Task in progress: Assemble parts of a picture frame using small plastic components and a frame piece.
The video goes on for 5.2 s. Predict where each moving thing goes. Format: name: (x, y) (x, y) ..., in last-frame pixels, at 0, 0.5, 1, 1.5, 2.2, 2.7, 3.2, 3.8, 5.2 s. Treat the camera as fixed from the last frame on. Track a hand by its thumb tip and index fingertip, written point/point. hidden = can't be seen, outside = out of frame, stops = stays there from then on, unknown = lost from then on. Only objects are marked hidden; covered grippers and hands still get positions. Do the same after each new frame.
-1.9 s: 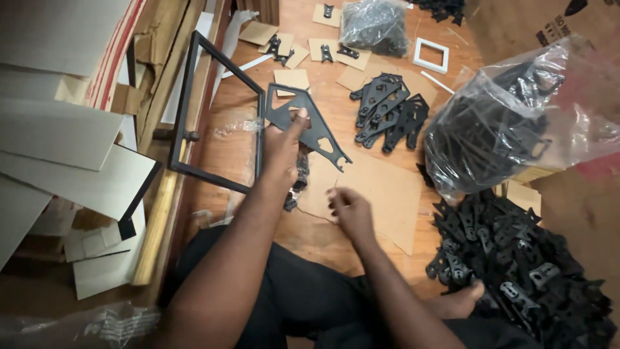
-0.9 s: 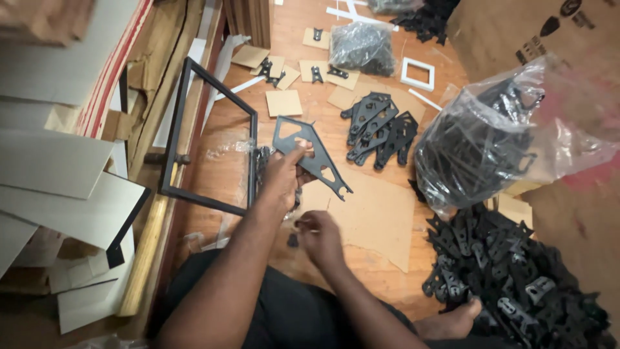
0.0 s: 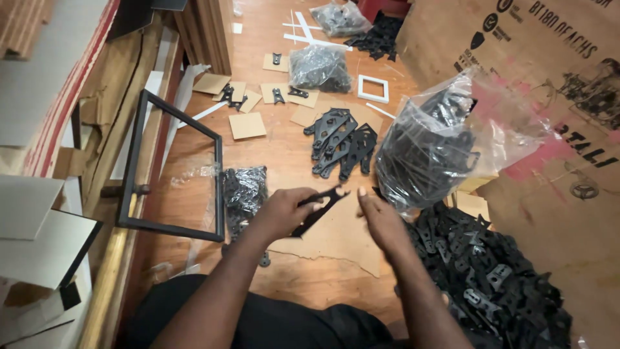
black plastic frame stand leg: (318, 208) (315, 213) (318, 215) (317, 215) (314, 228) (312, 219) (345, 149) stops
small black plastic hinge clip: hidden (348, 200) (337, 206) (338, 207) (336, 227) hidden hidden hidden hidden
left hand: (315, 207)/(320, 200) (317, 188)/(303, 211) (320, 188)/(307, 214) (320, 187)/(307, 209) (323, 205)/(302, 221) (312, 194)/(307, 193) (296, 176)/(292, 175) (293, 177)/(291, 176) (304, 205)/(300, 192)
right hand: (360, 199)/(358, 218) (357, 200)/(355, 203) (343, 206)/(345, 220) (348, 203)/(346, 217) (317, 229)/(338, 248) (331, 228)/(336, 243) (421, 142)/(417, 149) (444, 159)/(452, 155) (274, 254)/(278, 260)

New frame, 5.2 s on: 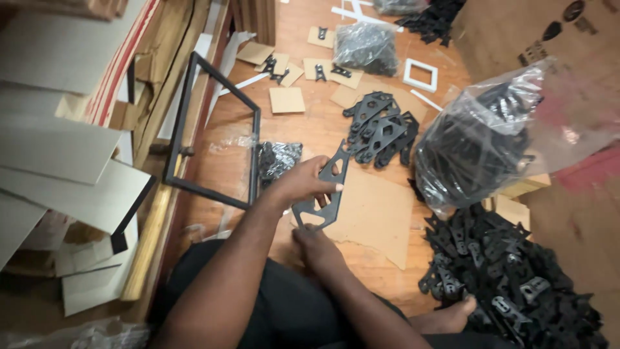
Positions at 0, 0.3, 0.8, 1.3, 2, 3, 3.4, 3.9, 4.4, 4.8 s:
black plastic frame stand leg: (325, 192) (329, 201) (332, 199) (347, 203) (358, 213) (355, 223) (355, 224) (353, 224) (349, 232) (344, 213)
small black plastic hinge clip: (295, 238) (295, 238) (340, 230) (398, 221) (405, 206) (418, 210) (412, 212) (392, 219) (391, 221) (395, 225)
left hand: (340, 189)/(337, 176) (344, 187)/(342, 182) (349, 187)/(347, 183) (358, 177)/(345, 196) (377, 190)/(355, 208) (379, 193)/(351, 214) (372, 189)/(357, 216) (356, 182)/(349, 216) (347, 177)/(347, 216) (372, 193)/(350, 212)
right hand: (301, 234)/(303, 240) (360, 229)/(356, 228) (332, 262)/(334, 240) (390, 221)/(388, 215) (395, 203)/(388, 202) (399, 202)/(394, 227) (391, 203)/(386, 229) (378, 212)/(368, 236) (378, 215)/(361, 236) (360, 222)/(369, 244)

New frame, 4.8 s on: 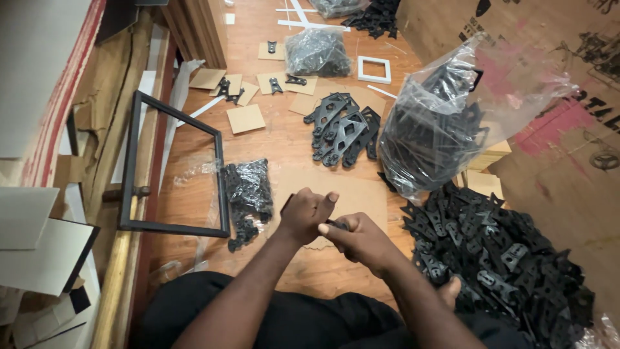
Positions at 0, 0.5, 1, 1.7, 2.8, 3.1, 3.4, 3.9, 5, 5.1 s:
black plastic frame stand leg: (315, 218) (312, 215) (366, 136) (343, 139) stops
black plastic frame stand leg: hidden hidden hidden hidden (290, 181) (277, 186) (222, 133) (265, 176) (319, 214) (319, 216)
small black plastic hinge clip: hidden hidden hidden hidden hidden hidden hidden (263, 231) (345, 199) (342, 203)
left hand: (335, 193)/(320, 216) (339, 201)/(320, 217) (295, 170)/(292, 169) (285, 165)/(283, 166) (274, 153)/(288, 159) (263, 155)/(275, 155) (230, 133)/(236, 128) (259, 156)/(273, 139) (333, 182)/(318, 206) (334, 185)/(318, 208)
right hand: (327, 225)/(340, 245) (328, 230)/(347, 240) (382, 156)/(372, 174) (445, 127)/(450, 129) (317, 194)/(313, 181) (307, 198)/(303, 190) (277, 227)/(271, 221) (264, 235)/(259, 223) (356, 191)/(358, 207) (351, 194)/(353, 209)

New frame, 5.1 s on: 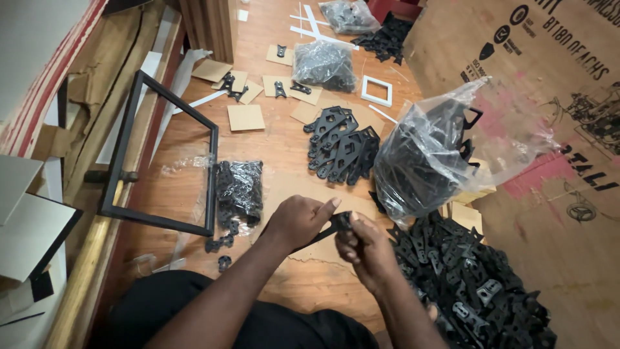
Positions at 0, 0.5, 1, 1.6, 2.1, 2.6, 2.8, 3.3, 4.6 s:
black plastic frame stand leg: (321, 231) (316, 233) (309, 236) (297, 246) (325, 141) stops
black plastic frame stand leg: hidden hidden hidden hidden hidden hidden hidden (410, 173) (292, 202)
small black plastic hinge clip: (343, 220) (342, 222) (333, 236) hidden hidden hidden hidden hidden hidden
left hand: (337, 202)/(317, 222) (332, 203)/(316, 222) (334, 214)/(311, 224) (330, 223)/(312, 224) (299, 168)/(295, 169) (293, 168)/(289, 169) (292, 170)/(289, 170) (299, 168)/(298, 163) (296, 177)/(301, 176)
right hand: (353, 213)/(352, 228) (357, 217)/(356, 235) (339, 230)/(344, 251) (325, 247)/(340, 267) (443, 167)/(434, 170) (424, 169)/(425, 158) (435, 187)/(436, 172) (414, 188)/(413, 195) (297, 278)/(306, 269)

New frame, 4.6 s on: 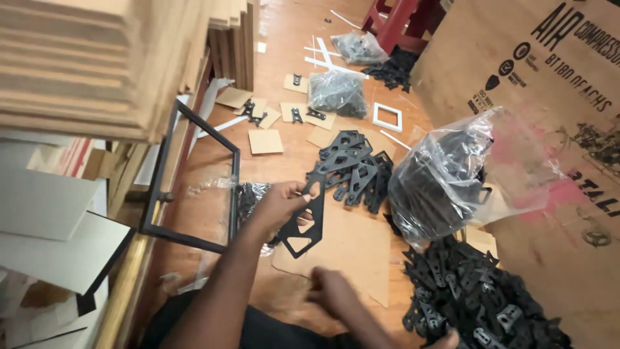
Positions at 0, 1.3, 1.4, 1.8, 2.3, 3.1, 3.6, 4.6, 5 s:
black plastic frame stand leg: (305, 219) (333, 245) (333, 245) (336, 251) (339, 252) (318, 240) (315, 244) (374, 172) (374, 172)
small black plastic hinge clip: hidden (354, 240) (356, 240) (350, 242) (348, 249) (352, 257) hidden hidden hidden
left hand: (310, 195)/(313, 194) (345, 212)/(325, 235) (345, 213)/(325, 237) (345, 214)/(333, 241) (345, 216)/(330, 243) (346, 230)/(325, 245) (349, 236)/(325, 246) (332, 209)/(329, 203) (330, 211)/(328, 204)
right hand: (308, 296)/(317, 287) (363, 239)/(360, 251) (365, 239)/(359, 250) (363, 237)/(358, 259) (360, 243)/(351, 264) (330, 259)/(352, 281) (339, 263)/(354, 284) (444, 182)/(440, 182) (480, 170)/(486, 179)

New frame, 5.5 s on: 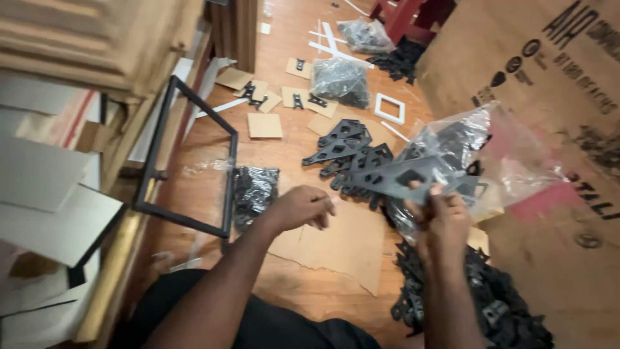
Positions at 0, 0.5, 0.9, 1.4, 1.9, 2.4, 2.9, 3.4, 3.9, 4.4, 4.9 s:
black plastic frame stand leg: (405, 180) (313, 184) (272, 177) (285, 195) (311, 201) (328, 234) (333, 245) (338, 243) (321, 229) (319, 238) (333, 150)
small black plastic hinge clip: hidden hidden hidden hidden (368, 234) (351, 231) (350, 238) (346, 239) (353, 246) hidden hidden
left hand: (332, 199)/(329, 211) (301, 159)/(316, 166) (272, 145)/(285, 146) (304, 167)/(304, 174) (321, 175)/(303, 198) (347, 207)/(322, 226) (350, 215)/(330, 235) (343, 205)/(335, 239) (352, 211)/(329, 228) (347, 216)/(329, 225) (290, 154)/(299, 164)
right hand: (437, 189)/(438, 189) (331, 223)/(333, 217) (270, 252)/(264, 243) (270, 251)/(272, 254) (370, 237)/(365, 232) (360, 224)/(362, 245) (362, 231)/(356, 249) (361, 231)/(351, 247) (349, 239)/(355, 261) (339, 240)/(353, 264) (348, 267)/(335, 272)

